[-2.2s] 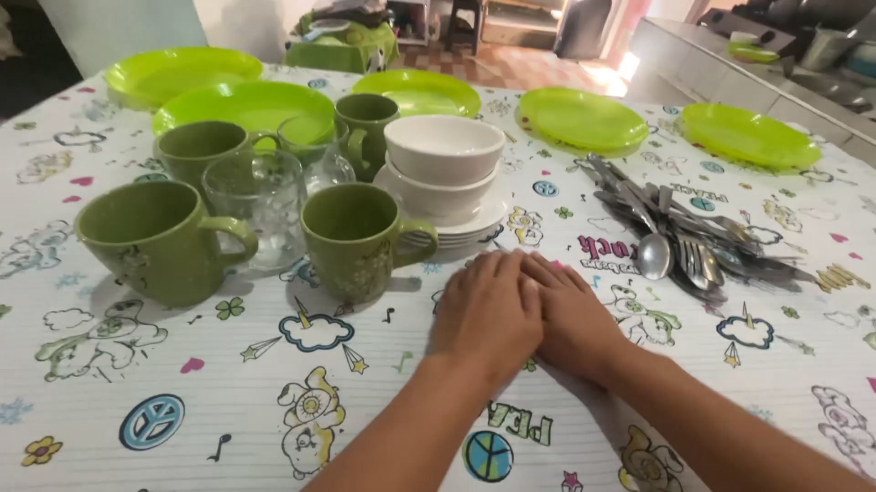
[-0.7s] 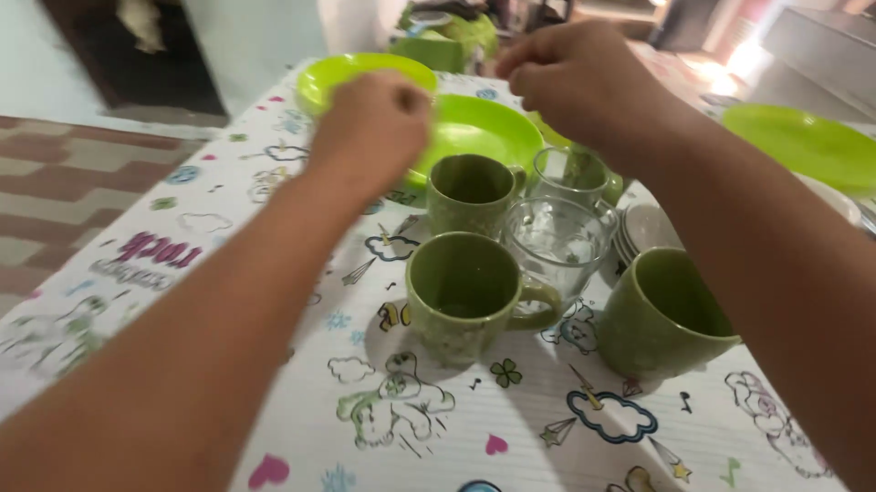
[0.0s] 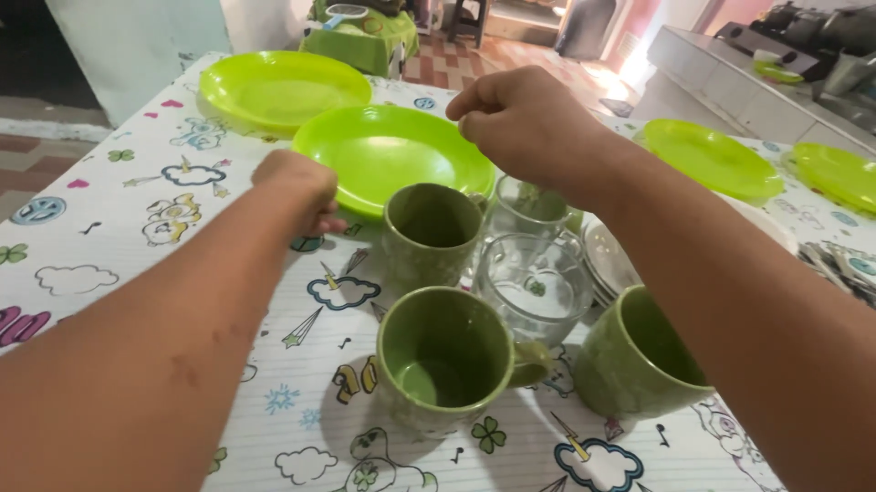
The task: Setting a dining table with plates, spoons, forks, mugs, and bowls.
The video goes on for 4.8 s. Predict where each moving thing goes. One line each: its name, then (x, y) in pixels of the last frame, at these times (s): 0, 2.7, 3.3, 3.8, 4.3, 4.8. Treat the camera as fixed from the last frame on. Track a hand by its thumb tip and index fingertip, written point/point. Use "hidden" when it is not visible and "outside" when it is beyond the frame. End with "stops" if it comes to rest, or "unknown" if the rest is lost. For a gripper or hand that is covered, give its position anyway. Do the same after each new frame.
light green plastic plate: hidden (442, 164) (442, 164) (442, 164) (405, 151) outside
left hand: (329, 156)/(325, 161) outside outside (443, 154)/(432, 152) (359, 200)/(351, 206) (386, 2)/(379, 27)

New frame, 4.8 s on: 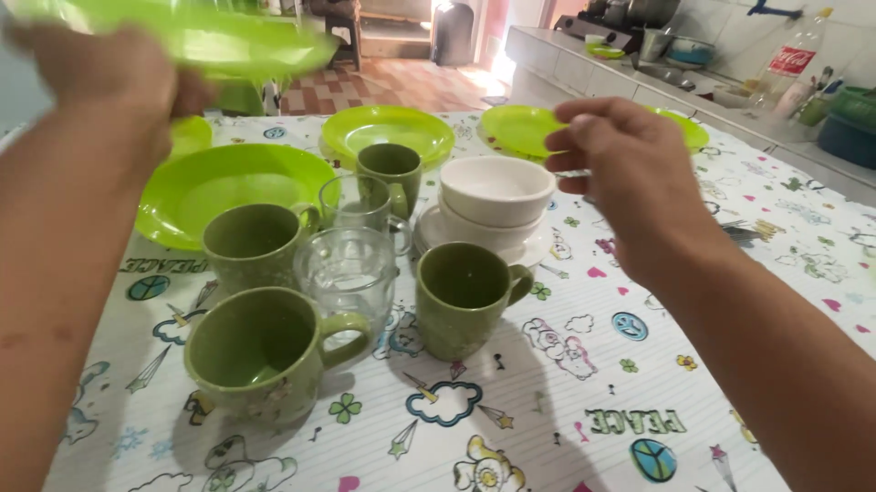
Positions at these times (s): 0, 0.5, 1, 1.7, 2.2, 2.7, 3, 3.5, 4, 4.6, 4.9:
light green plastic plate: (192, 38) (823, 229) (868, 381) outside stops
lime green plastic plate: (233, 189) (233, 189) (233, 189) (233, 189) (233, 189) (219, 195) (218, 175) (587, 125) (651, 460) (642, 473) (642, 473)
left hand: (154, 63)/(162, 83) (739, 255)/(668, 219) (813, 394)/(756, 364) (664, 264)/(638, 282) (184, 230)/(180, 241) (212, 254)/(201, 259) (153, 181)/(153, 176) (418, 104)/(438, 129) (503, 413)/(493, 441) (304, 150)/(310, 136) (161, 221)/(154, 231)
right hand: (580, 125)/(556, 120) outside outside (810, 263)/(822, 226) (309, 204)/(314, 142) (290, 183)/(301, 128) (343, 143)/(354, 93) (716, 94)/(680, 125) (741, 424)/(724, 402) (621, 265)/(625, 271) (454, 231)/(448, 227)

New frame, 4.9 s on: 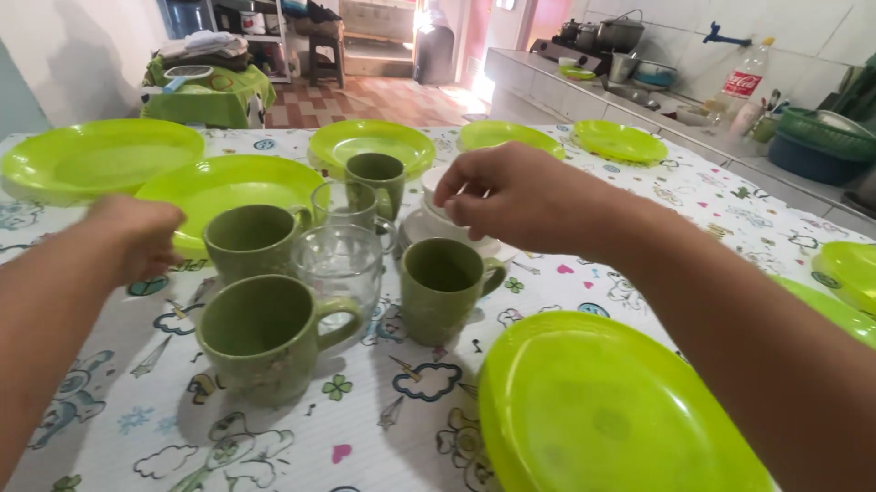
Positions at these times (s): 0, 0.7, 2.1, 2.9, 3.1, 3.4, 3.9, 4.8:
lime green plastic plate: (230, 194) (94, 151) outside outside outside stops
left hand: (172, 215)/(164, 225) (82, 203)/(100, 209) outside outside/(116, 437) outside/(162, 486) outside outside (695, 309)/(686, 296)
right hand: (452, 207)/(445, 207) (442, 202)/(432, 197) outside outside outside outside outside (684, 261)/(691, 237)

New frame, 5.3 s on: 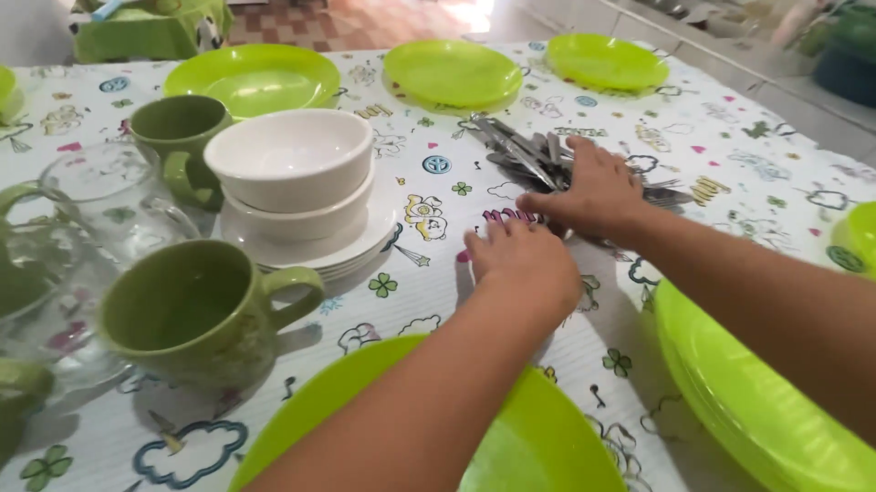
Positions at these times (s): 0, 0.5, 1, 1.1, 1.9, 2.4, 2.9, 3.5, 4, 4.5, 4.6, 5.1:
bunch of metal spoons and forks: (568, 175) (560, 179) (561, 191) (559, 190) (555, 184) (438, 97) outside outside outside outside outside outside
left hand: (562, 278)/(537, 233) (557, 290)/(522, 219) (565, 257)/(522, 214) (564, 258)/(521, 215) (539, 243)/(527, 227) (379, 293)/(395, 286) outside outside outside outside outside outside
right hand: (523, 206)/(575, 139) (526, 187)/(563, 136) (533, 204)/(528, 145) (534, 206)/(527, 148) (535, 199)/(528, 128) (443, 179)/outside unknown

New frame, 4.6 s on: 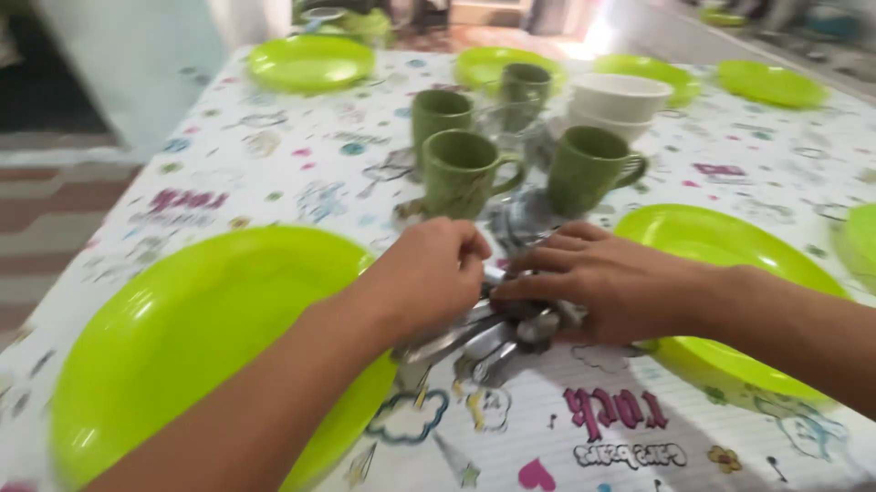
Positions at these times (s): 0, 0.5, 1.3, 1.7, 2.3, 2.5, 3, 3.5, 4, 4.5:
bunch of metal spoons and forks: (506, 294) (475, 284) stops
metal fork: hidden hidden (630, 282) (323, 337) (244, 352) (251, 354) (251, 354) (251, 354) (246, 342) (251, 363)
metal spoon: hidden hidden hidden hidden hidden hidden (549, 286) (418, 275) (275, 334) (292, 336)
left hand: (479, 250)/(485, 251) (478, 272)/(490, 268) (441, 232)/(448, 229) (326, 227)/(339, 230) (319, 240)/(340, 243) (356, 272)/(371, 275) (431, 278)/(444, 285) (359, 216)/(377, 221) (256, 300)/(260, 264) (261, 322)/(254, 281)
right hand: (558, 333)/(491, 291) (568, 275)/(574, 258) (602, 280)/(622, 284) (299, 379)/(317, 374) (244, 400)/(273, 394) (426, 294)/(451, 304) (568, 274)/(593, 297) (539, 279)/(532, 262) (306, 328)/(334, 306) (284, 313)/(290, 266)

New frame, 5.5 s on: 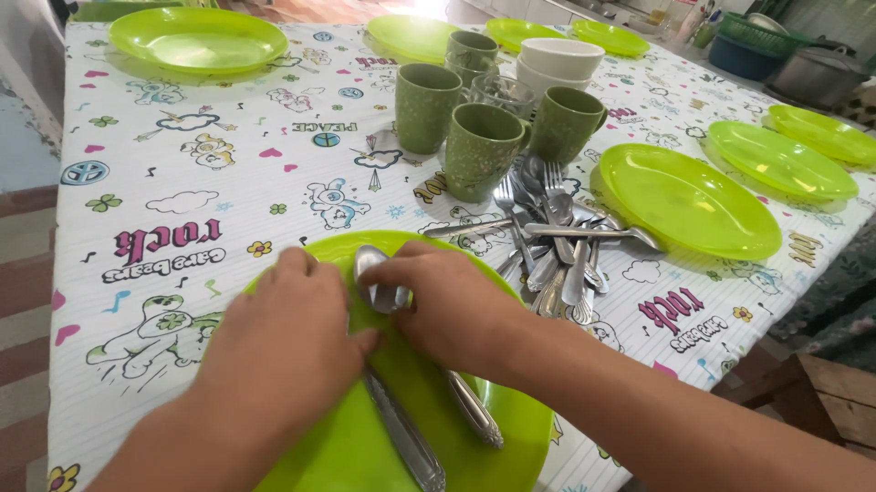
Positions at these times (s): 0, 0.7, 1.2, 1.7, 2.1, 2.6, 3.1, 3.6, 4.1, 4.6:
metal fork: (376, 387) (366, 376) (362, 372) (336, 309) (336, 309) (336, 309) hidden hidden hidden hidden
metal spoon: (431, 344) (422, 344) (412, 336) (414, 316) (414, 316) (414, 316) (414, 316) hidden hidden hidden
metal spoon: (595, 234) (595, 234) (595, 234) (613, 232) (625, 230) (675, 228) (818, 244) (768, 208) (724, 192) (733, 181)
left hand: (365, 343)/(328, 297) (340, 319)/(310, 274) (333, 315)/(309, 276) (483, 238)/(486, 220) (569, 240)/(571, 228) (676, 211)/(638, 198) outside (752, 284)/(749, 260) (733, 289)/(730, 265) (675, 201)/(657, 197)
right hand: (400, 322)/(365, 287) (405, 312)/(388, 280) (393, 316)/(371, 292) (544, 220)/(534, 206) (634, 240)/(632, 233) (700, 213)/(671, 235) (848, 223)/(788, 226) (753, 216)/(726, 198) (706, 203)/(693, 192) (708, 191)/(701, 175)

